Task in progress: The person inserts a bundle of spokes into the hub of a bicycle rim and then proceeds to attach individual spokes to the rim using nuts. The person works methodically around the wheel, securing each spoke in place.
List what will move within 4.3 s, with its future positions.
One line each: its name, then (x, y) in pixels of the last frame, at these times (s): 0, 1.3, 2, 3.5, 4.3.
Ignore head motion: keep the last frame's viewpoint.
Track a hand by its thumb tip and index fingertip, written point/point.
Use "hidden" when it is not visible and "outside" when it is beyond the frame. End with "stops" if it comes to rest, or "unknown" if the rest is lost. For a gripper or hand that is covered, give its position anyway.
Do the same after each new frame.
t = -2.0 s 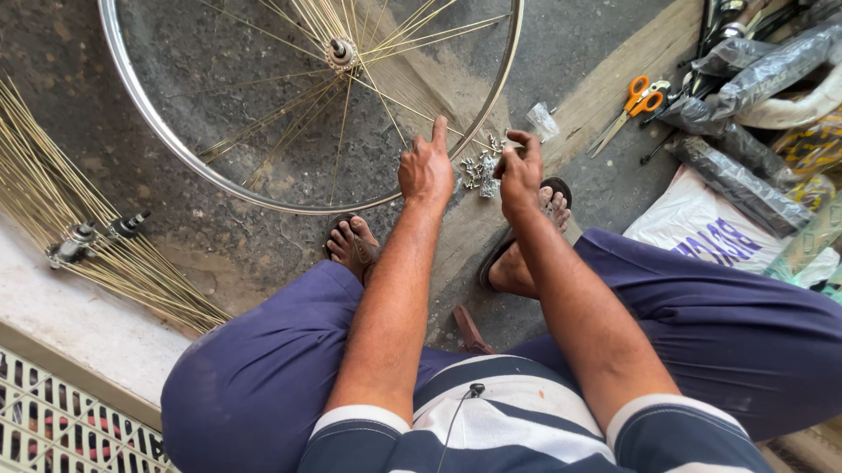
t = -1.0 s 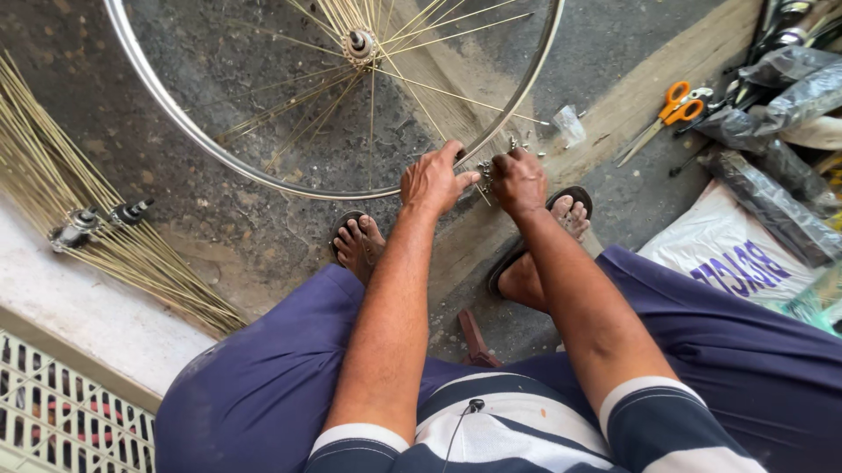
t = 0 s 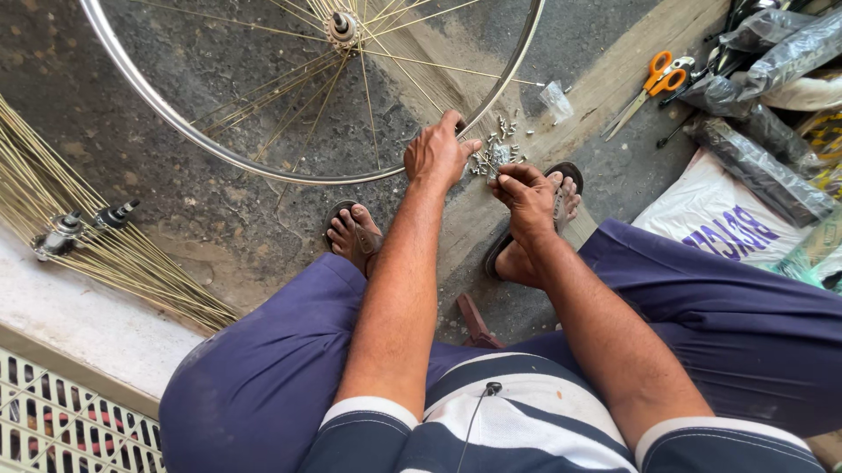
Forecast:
small silver spoke nut: (497, 176) (501, 166) (502, 165) (489, 149) hidden
left hand: (479, 144)/(460, 129) (479, 145)/(460, 130) (479, 144)/(458, 128) (480, 147)/(446, 138) (286, 127)/(272, 108)
right hand: (503, 177)/(503, 169) (501, 165)/(505, 159) (509, 169)/(504, 164) (494, 128)/(487, 141) (497, 137)/(492, 149)

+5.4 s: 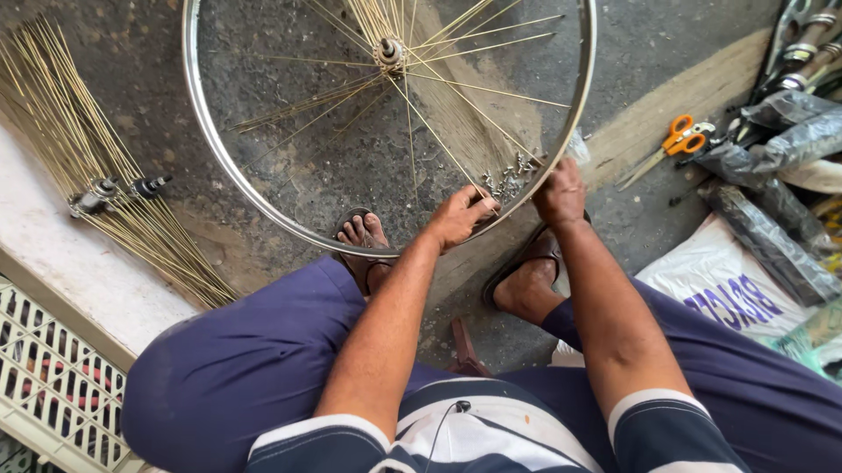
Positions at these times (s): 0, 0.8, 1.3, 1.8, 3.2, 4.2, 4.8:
small silver spoke nut: hidden hidden (539, 201) (522, 197) (533, 184) (529, 186) hidden
left hand: (493, 202)/(493, 204) (493, 185)/(486, 185) (503, 188)/(497, 195) (503, 171)/(502, 181) (504, 167)/(503, 176) (501, 166)/(501, 180) (457, 140)/(450, 151)
right hand: (536, 172)/(533, 162) (523, 187)/(522, 173) (544, 204)/(546, 197) (528, 200)/(529, 193) (541, 181)/(523, 200) (537, 180)/(524, 196) (534, 183)/(525, 175)

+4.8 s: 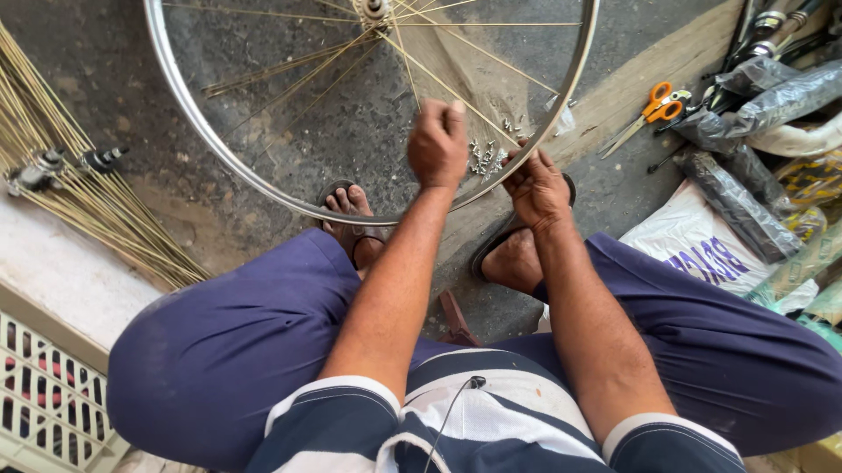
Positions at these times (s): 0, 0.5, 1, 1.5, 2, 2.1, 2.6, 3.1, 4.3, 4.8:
silver bicycle wheel rim with hub and spokes: (375, 7) (371, 19) (375, 24) (372, 12) (380, 3) stops
left hand: (458, 105)/(449, 117) (471, 172)/(468, 169) (478, 169)/(471, 167) (495, 156)/(492, 164) (500, 146)/(497, 154) stops
right hand: (533, 151)/(523, 143) (519, 160)/(521, 145) (526, 153)/(527, 139) (547, 129)/(543, 121) (519, 141)/(525, 138) (524, 145)/(529, 140) (518, 177)/(520, 168) (518, 176)/(519, 170) (559, 163)/(559, 159) (553, 137)/(558, 135)

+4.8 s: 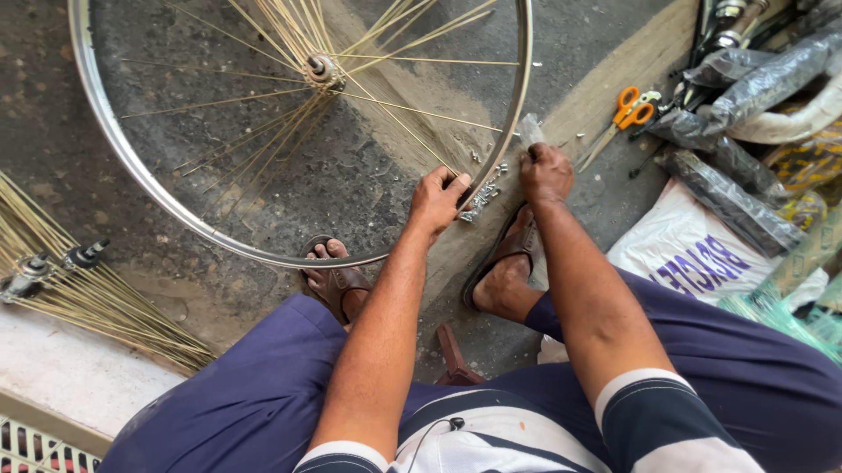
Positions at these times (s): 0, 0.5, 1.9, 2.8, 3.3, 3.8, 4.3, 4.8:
right hand: (526, 157)/(530, 153) (521, 186)/(524, 178) (516, 169)/(515, 166) (496, 204)/(509, 197) (498, 200)/(508, 194) (501, 187)/(503, 187) stops

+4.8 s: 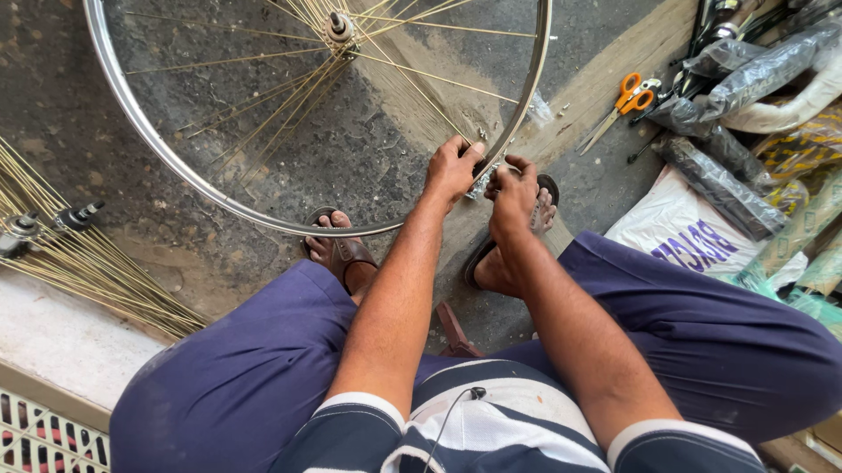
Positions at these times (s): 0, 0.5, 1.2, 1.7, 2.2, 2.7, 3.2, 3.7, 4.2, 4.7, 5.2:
silver bicycle wheel rim with hub and spokes: (339, 29) (343, 31) (344, 46) (343, 41) (341, 40) (323, 39) (260, 51) (305, 37) (270, 32) (280, 41) (286, 49)
left hand: (480, 145)/(474, 158) (483, 145)/(478, 155) (335, 98)/(324, 100) (351, 96)/(328, 72) (371, 97)/(381, 116) (272, 57)/(283, 48) (197, 81)/(185, 108) (436, 143)/(439, 149) (444, 149)/(440, 152) stops
right hand: (505, 162)/(505, 158) (512, 164)/(511, 159) (518, 158)/(502, 158) (511, 159)/(500, 159) (512, 157)/(497, 157) (507, 159)/(490, 159) (468, 151)/(455, 153) (480, 140)/(471, 145) (485, 126)/(480, 122) (465, 164)/(471, 157) (475, 172)/(475, 163)

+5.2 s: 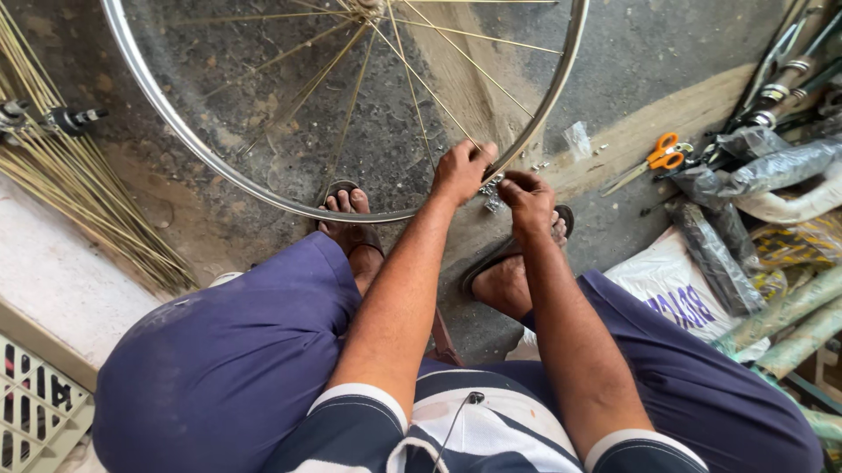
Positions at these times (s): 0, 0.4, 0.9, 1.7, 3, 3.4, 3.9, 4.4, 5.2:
left hand: (490, 146)/(480, 152) (489, 144)/(481, 152) (491, 144)/(483, 154) (494, 143)/(487, 153) (491, 135)/(482, 147) (494, 132)/(485, 151) (474, 172)/(470, 162) (485, 159)/(477, 157) (494, 150)/(486, 156)
right hand: (506, 181)/(508, 173) (505, 175)/(509, 167) (505, 175)/(507, 168) (517, 161)/(513, 162) (514, 167)/(506, 155) (506, 167)/(503, 159) (542, 140)/(538, 133) (498, 172)/(499, 163) (510, 185)/(511, 178)

